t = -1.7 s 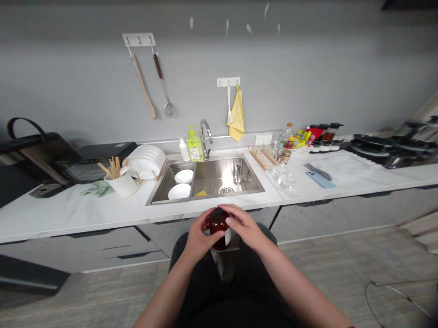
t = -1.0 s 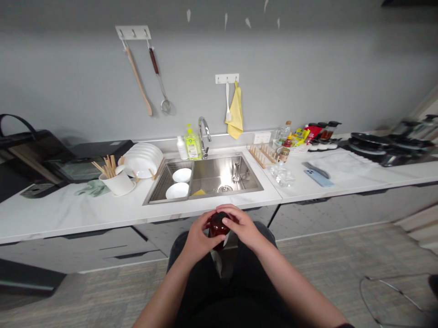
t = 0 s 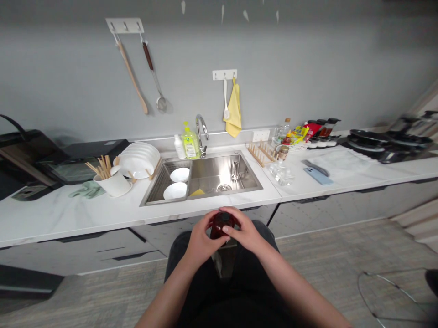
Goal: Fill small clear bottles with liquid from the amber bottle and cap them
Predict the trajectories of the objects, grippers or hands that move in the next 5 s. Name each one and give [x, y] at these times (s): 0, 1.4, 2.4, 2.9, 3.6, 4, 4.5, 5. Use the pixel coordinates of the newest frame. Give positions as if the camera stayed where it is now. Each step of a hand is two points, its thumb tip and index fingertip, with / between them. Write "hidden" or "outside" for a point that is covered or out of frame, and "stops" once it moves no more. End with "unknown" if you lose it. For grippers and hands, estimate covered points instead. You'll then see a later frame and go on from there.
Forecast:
amber bottle: [220, 227] [262, 167] [262, 166] [262, 166] [256, 183] [234, 214] [228, 226] [227, 226]
black bottle cap: [222, 218] [265, 158] [266, 157] [266, 157] [261, 173] [226, 205] hidden hidden
left hand: [225, 235]/[219, 211] [183, 192]/[179, 188] [180, 191]/[177, 189] [180, 191]/[176, 189] [180, 190]/[178, 188] [226, 210]/[232, 201] [224, 214]/[222, 215] [221, 216]/[222, 214]
right hand: [222, 229]/[220, 210] [256, 169]/[261, 168] [272, 182]/[275, 188] [273, 172]/[284, 168] [251, 186]/[262, 172] [231, 227]/[228, 201] [226, 238]/[219, 217] [226, 239]/[218, 217]

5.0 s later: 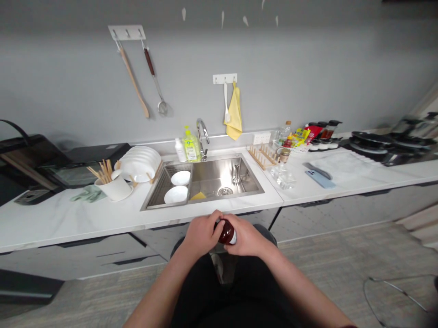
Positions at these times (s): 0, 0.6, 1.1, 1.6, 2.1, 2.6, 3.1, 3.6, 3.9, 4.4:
amber bottle: [228, 232] [237, 211] [245, 194] stops
small square clear bottle: [287, 181] [287, 181] [287, 181] [287, 181] [287, 181] [287, 182] [259, 219] [223, 242] [222, 239] [222, 238]
white pump cap: hidden hidden hidden hidden hidden [290, 177] [260, 212] [221, 231] stops
left hand: [222, 222]/[223, 220] [180, 206]/[182, 209] [132, 207]/[122, 211] [134, 207]/[128, 209] [136, 205]/[125, 205] [169, 199]/[165, 196] [196, 211]/[196, 205] [224, 239]/[226, 218] [229, 239]/[224, 217] [227, 240]/[221, 212]
right hand: [227, 246]/[219, 223] [232, 223]/[236, 199] [238, 198]/[246, 183] [241, 204]/[254, 181] [279, 185]/[297, 182] [278, 183]/[293, 181] [258, 231]/[258, 209] [224, 262]/[216, 225] [219, 257]/[217, 222] [221, 257]/[219, 224]

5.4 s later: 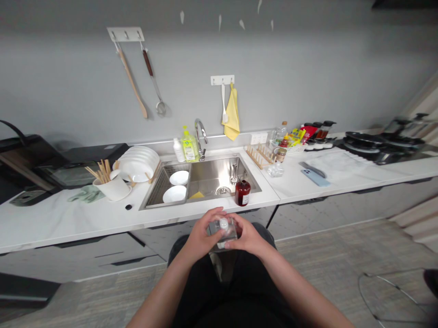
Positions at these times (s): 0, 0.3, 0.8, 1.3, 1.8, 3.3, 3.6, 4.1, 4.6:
small square clear bottle: [224, 233] [223, 232] [224, 230] [225, 229] [227, 227] [219, 218] [219, 220] [212, 227] [208, 228]
white pump cap: [223, 223] [223, 222] [214, 214] [210, 211] [209, 212] [110, 213] [121, 210] stops
left hand: [226, 232]/[222, 209] [226, 229]/[223, 209] [218, 218]/[215, 206] [214, 215]/[210, 202] [213, 215]/[208, 202] [120, 211]/[113, 216] [121, 213]/[111, 214] [214, 241]/[209, 215] [213, 240]/[206, 220]
right hand: [223, 249]/[222, 219] [223, 247]/[223, 220] [220, 244]/[222, 219] [221, 243]/[224, 218] [222, 242]/[225, 218] [215, 229]/[219, 211] [215, 232]/[218, 212] [210, 242]/[212, 217] [238, 215]/[241, 205]

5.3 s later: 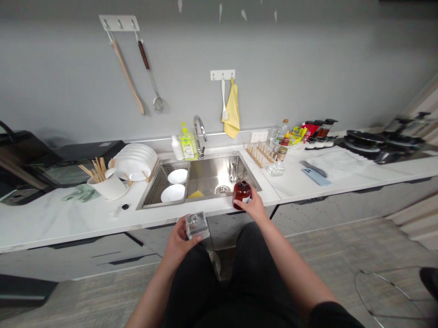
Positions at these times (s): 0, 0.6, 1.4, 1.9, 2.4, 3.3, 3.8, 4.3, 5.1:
amber bottle: [242, 195] [229, 219] [226, 222] stops
small square clear bottle: [197, 226] [203, 220] stops
left hand: [202, 235]/[194, 218] [206, 233]/[201, 208] [203, 233]/[204, 207] [202, 231]/[206, 206] [202, 229]/[207, 203] stops
right hand: [234, 200]/[242, 186] [225, 233]/[228, 207] [225, 236]/[222, 210] stops

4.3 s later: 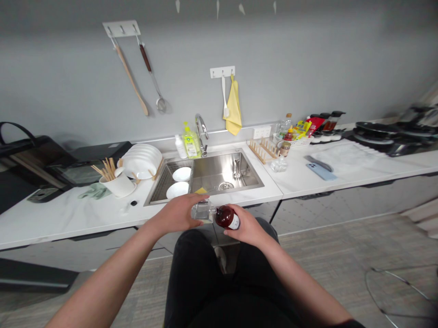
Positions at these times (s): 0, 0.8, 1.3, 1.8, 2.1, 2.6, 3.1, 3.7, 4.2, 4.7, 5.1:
left hand: [200, 221]/[209, 197] [201, 221]/[210, 197] [201, 222]/[211, 197] [202, 222]/[212, 196] [202, 221]/[212, 197] [201, 221]/[211, 197] [201, 221]/[213, 195] [201, 220]/[212, 195] [199, 218]/[212, 193] [198, 216]/[213, 191] [197, 213]/[212, 189]
right hand: [227, 232]/[224, 207] [227, 232]/[224, 208] [227, 233]/[224, 207] [227, 233]/[224, 207] [227, 233]/[224, 207] [226, 233]/[224, 207] [225, 233]/[224, 207] [224, 233]/[223, 207] [222, 232]/[222, 206] [220, 230]/[220, 204] [218, 228]/[220, 203]

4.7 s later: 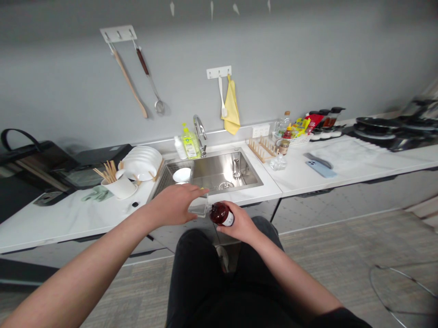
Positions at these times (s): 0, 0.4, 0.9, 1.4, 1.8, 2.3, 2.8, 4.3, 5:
amber bottle: [222, 214] [220, 213] [220, 213] [219, 212] [219, 212] [218, 212] [216, 207] [217, 200] [218, 198]
small square clear bottle: [198, 206] [199, 203] [198, 202] [199, 202] [199, 202] [199, 200] [198, 193] [205, 188] [208, 186]
left hand: [195, 215]/[211, 190] [194, 212]/[209, 189] [193, 211]/[210, 189] [192, 210]/[211, 188] [193, 210]/[210, 188] [192, 208]/[210, 187] [189, 201]/[209, 182] [192, 186]/[217, 178] [197, 183]/[219, 176]
right hand: [218, 229]/[218, 203] [216, 227]/[217, 202] [214, 227]/[216, 202] [213, 227]/[217, 202] [213, 227]/[216, 202] [212, 227]/[216, 201] [209, 220]/[215, 195] [210, 213]/[217, 189] [210, 211]/[218, 186]

